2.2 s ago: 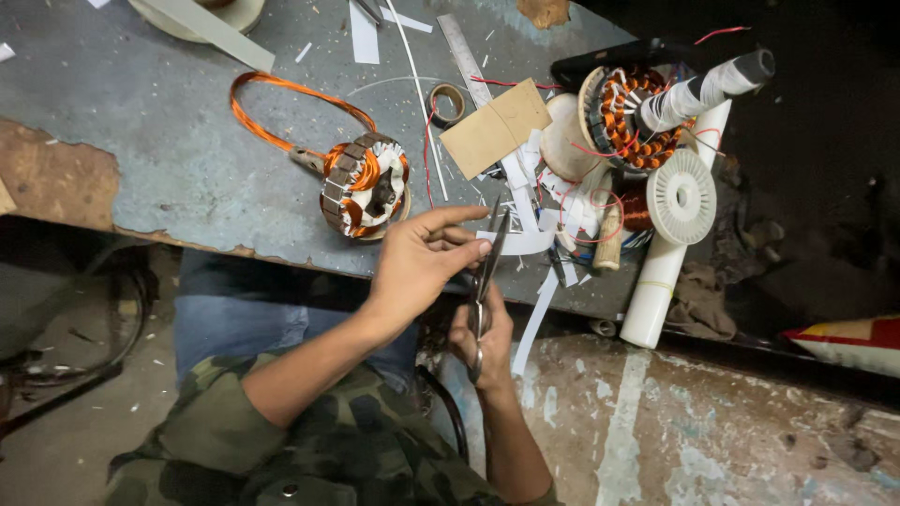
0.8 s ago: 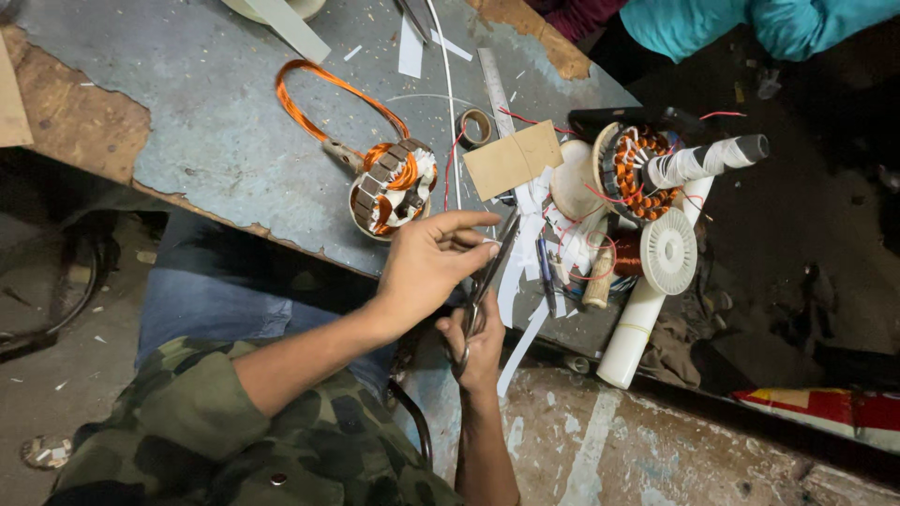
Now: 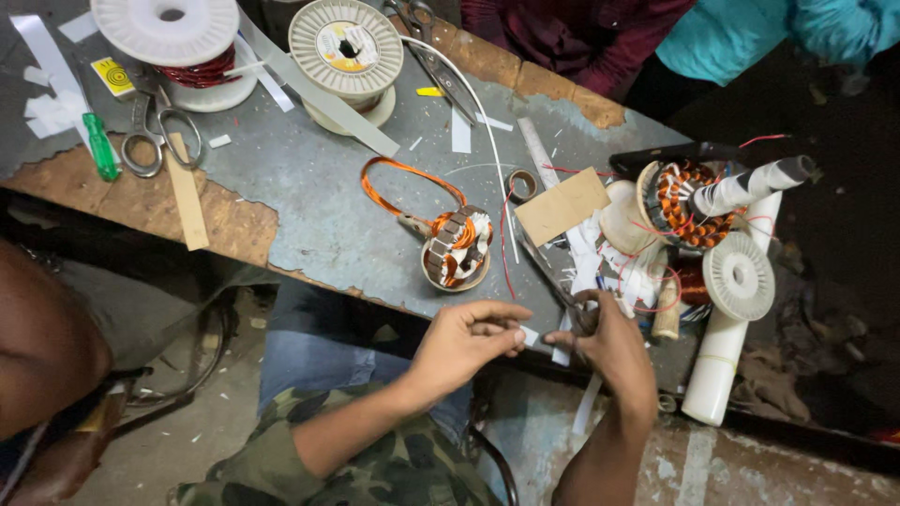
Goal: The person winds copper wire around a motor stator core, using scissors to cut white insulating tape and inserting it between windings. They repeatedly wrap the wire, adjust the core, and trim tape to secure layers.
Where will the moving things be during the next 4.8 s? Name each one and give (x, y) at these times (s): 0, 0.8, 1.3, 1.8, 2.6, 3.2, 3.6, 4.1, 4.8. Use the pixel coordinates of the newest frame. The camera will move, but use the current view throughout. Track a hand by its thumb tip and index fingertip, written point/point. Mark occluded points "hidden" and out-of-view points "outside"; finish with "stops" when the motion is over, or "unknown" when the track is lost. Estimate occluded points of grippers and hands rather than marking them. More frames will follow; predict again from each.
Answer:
small stator core with shaft: (457, 247) (457, 247) (457, 247) (457, 247) (470, 266) (473, 268) (459, 277) (462, 262) (461, 263)
left hand: (519, 333)/(527, 315) (503, 336)/(510, 303) (474, 332)/(474, 314) (436, 321)/(433, 309) (448, 324)/(422, 268) (438, 312)/(414, 260) (409, 283)/(409, 265) (422, 276)/(423, 264) (429, 265)/(432, 256)
right hand: (549, 344)/(586, 303) (512, 345)/(531, 322) (524, 332)/(533, 319) (522, 381)/(550, 359) (430, 300)/(495, 218) (436, 307)/(472, 221) (433, 313)/(459, 232) (470, 284)/(479, 271) (458, 277)/(462, 261)

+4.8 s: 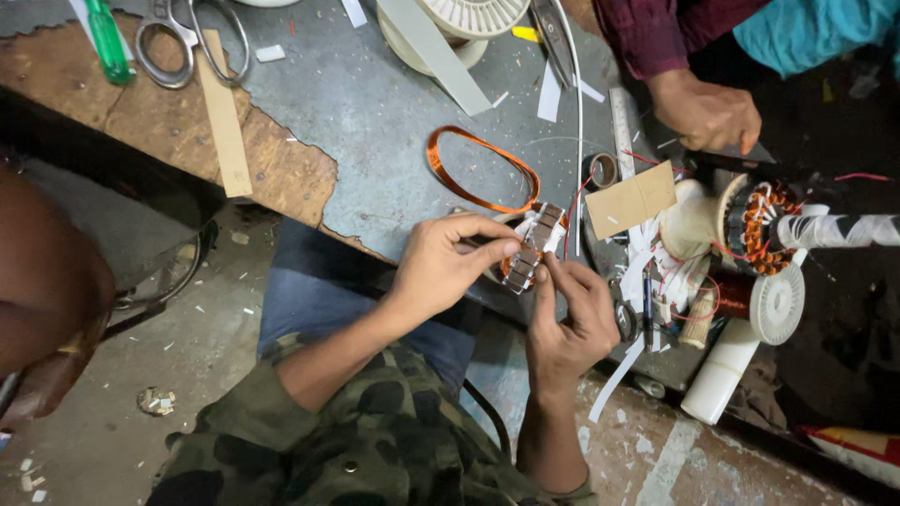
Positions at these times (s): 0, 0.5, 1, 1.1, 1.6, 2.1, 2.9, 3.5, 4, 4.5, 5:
small white insulation piece: hidden hidden (605, 380) (579, 297) (549, 263) (545, 262) (541, 259) (543, 257) (548, 260) (543, 259) hidden
right hand: (542, 270)/(554, 256) (627, 449)/(609, 461) (602, 357)/(614, 362) (587, 310)/(604, 305) (554, 273)/(567, 264) (554, 270)/(562, 261) (554, 263)/(560, 252) (550, 266)/(560, 252) (554, 262)/(559, 252) (560, 256)/(557, 249) (555, 256)/(547, 247)

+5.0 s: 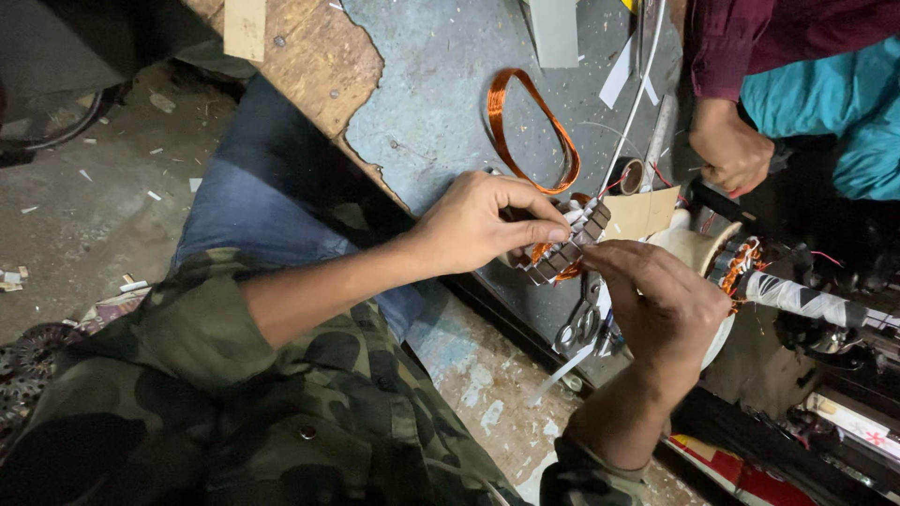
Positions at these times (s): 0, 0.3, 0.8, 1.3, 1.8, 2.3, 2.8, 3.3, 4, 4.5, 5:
copper wire coil loop: (533, 131) (533, 131) (533, 131) (533, 131) (533, 131) (533, 131) (533, 131) (533, 131) (533, 131) (552, 138) (569, 148)
left hand: (561, 235)/(561, 229) (558, 232)/(557, 227) (556, 242)/(563, 227) (555, 242)/(562, 226) (554, 239)/(562, 220) (552, 239)/(564, 225) (551, 237)/(557, 222) (543, 245)/(551, 223) (544, 248)/(548, 230) (540, 87)/(549, 65) (557, 96)/(562, 81)
right hand: (594, 254)/(595, 242) (597, 254)/(591, 246) (601, 253)/(603, 245) (616, 269)/(588, 255) (599, 244)/(601, 237) (598, 249)/(599, 252) (584, 265)/(599, 248) (579, 256)/(603, 245) (573, 267)/(611, 244) (644, 271)/(652, 256) (697, 204)/(708, 184)

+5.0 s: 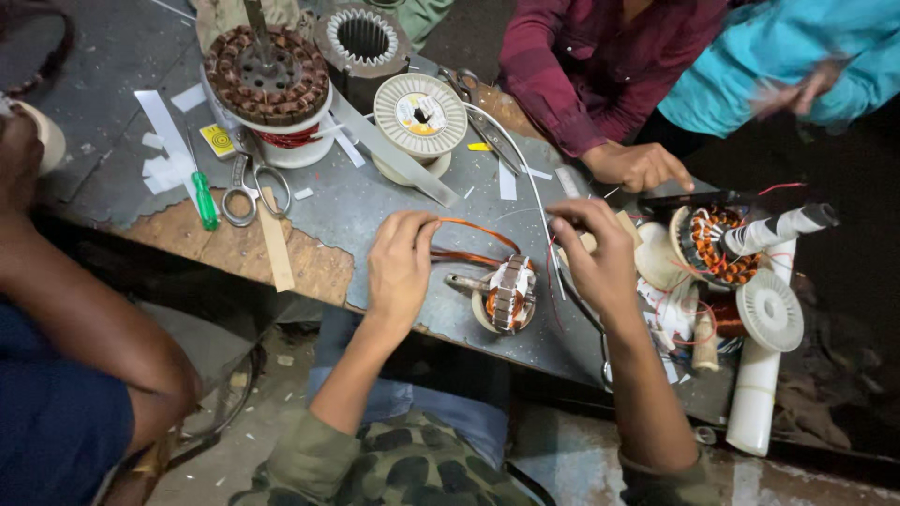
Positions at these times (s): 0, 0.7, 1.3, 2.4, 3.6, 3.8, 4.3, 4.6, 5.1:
small stator core with shaft: (509, 292) (505, 286) (504, 289) (504, 314) (499, 288) stops
copper wire coil loop: (471, 242) (458, 242) (460, 245) (442, 233) (446, 233) (438, 232) (481, 218) (493, 194) (498, 190)
left hand: (431, 226)/(430, 218) (423, 231)/(419, 225) (420, 250)/(413, 243) (406, 245)/(399, 240) (395, 243)/(384, 236) (396, 241)/(385, 228) (473, 230)/(472, 184) (454, 232)/(461, 221) (446, 223)/(465, 208)
right hand: (554, 224)/(552, 211) (492, 315)/(523, 233) (478, 323)/(523, 247) (478, 316)/(517, 295) (486, 251)/(504, 187) (463, 225)/(445, 188) (489, 165)/(481, 160) (524, 128)/(515, 122) (541, 132)/(536, 124)

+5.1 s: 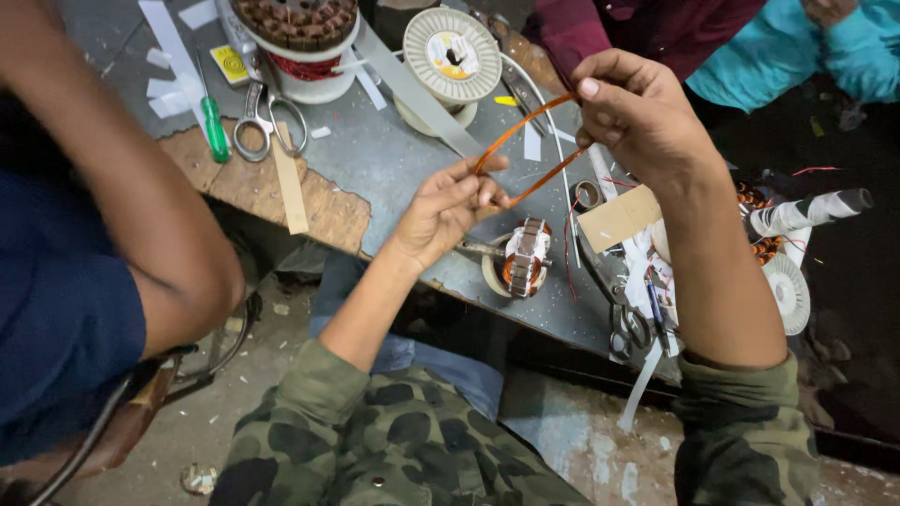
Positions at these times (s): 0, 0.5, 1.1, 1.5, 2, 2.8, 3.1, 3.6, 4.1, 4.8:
copper wire coil loop: (532, 152) (535, 167) (544, 155) (537, 171) (539, 203) (526, 199) (534, 202) (534, 202) (532, 189) (537, 198)
left hand: (475, 184)/(496, 170) (473, 181)/(486, 195) (487, 191)/(508, 161) (508, 186)/(509, 134) (499, 190)/(533, 187) (509, 193)/(525, 208) (507, 195)/(516, 210) (489, 185)/(503, 211) (475, 169)/(488, 197) (516, 206)/(484, 134)
right hand: (587, 88)/(580, 79) (591, 99)/(588, 90) (592, 90)/(595, 79) (572, 116)/(576, 103) (578, 161)/(565, 152) (544, 204)/(537, 165) (546, 192)/(545, 177) (556, 184)/(559, 171) (602, 150)/(589, 167) (587, 170)/(584, 193)

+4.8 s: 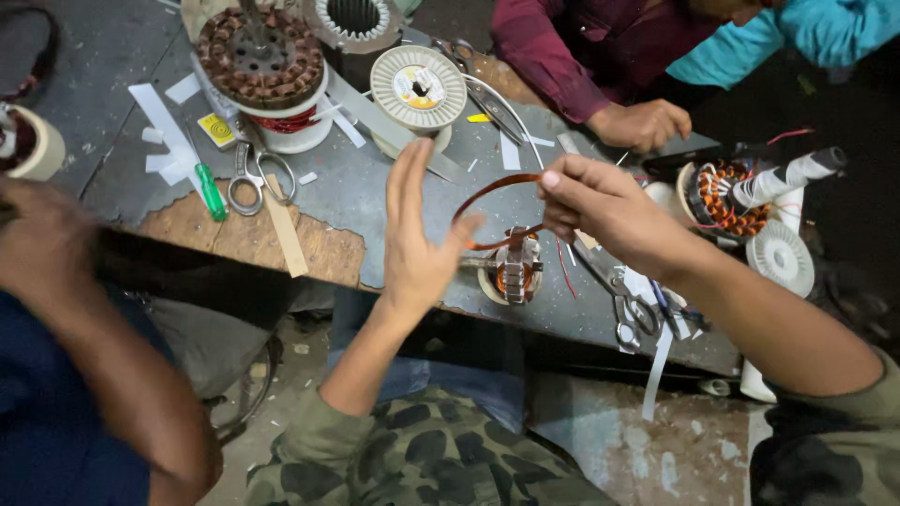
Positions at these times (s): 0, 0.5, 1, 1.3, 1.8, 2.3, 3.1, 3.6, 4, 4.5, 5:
small stator core with shaft: (516, 266) (516, 266) (516, 266) (516, 266) (516, 266) (516, 266) (534, 261) (538, 261) (537, 259) (543, 252) (543, 252)
copper wire coil loop: (506, 211) (542, 201) (574, 214) (569, 218) (567, 224) (563, 228) (572, 226) (575, 247) (565, 244) (560, 247) (563, 239)
left hand: (487, 222)/(445, 160) (529, 252)/(529, 233) (540, 257)/(534, 242) (537, 265)/(533, 242) (521, 260)/(524, 239) (509, 256)/(515, 241) (518, 256)/(524, 243) (516, 265)/(523, 252) (510, 263)/(519, 250) (507, 264)/(513, 250) (513, 261)/(517, 234)
right hand: (548, 177)/(550, 199) (580, 164)/(572, 188) (594, 260)/(577, 227) (570, 261)/(559, 238) (555, 262)/(559, 245) (555, 264)/(560, 252) (526, 297)/(552, 220) (524, 298)/(559, 220) (517, 298)/(550, 223) (592, 262)/(636, 209) (593, 238)/(601, 214)

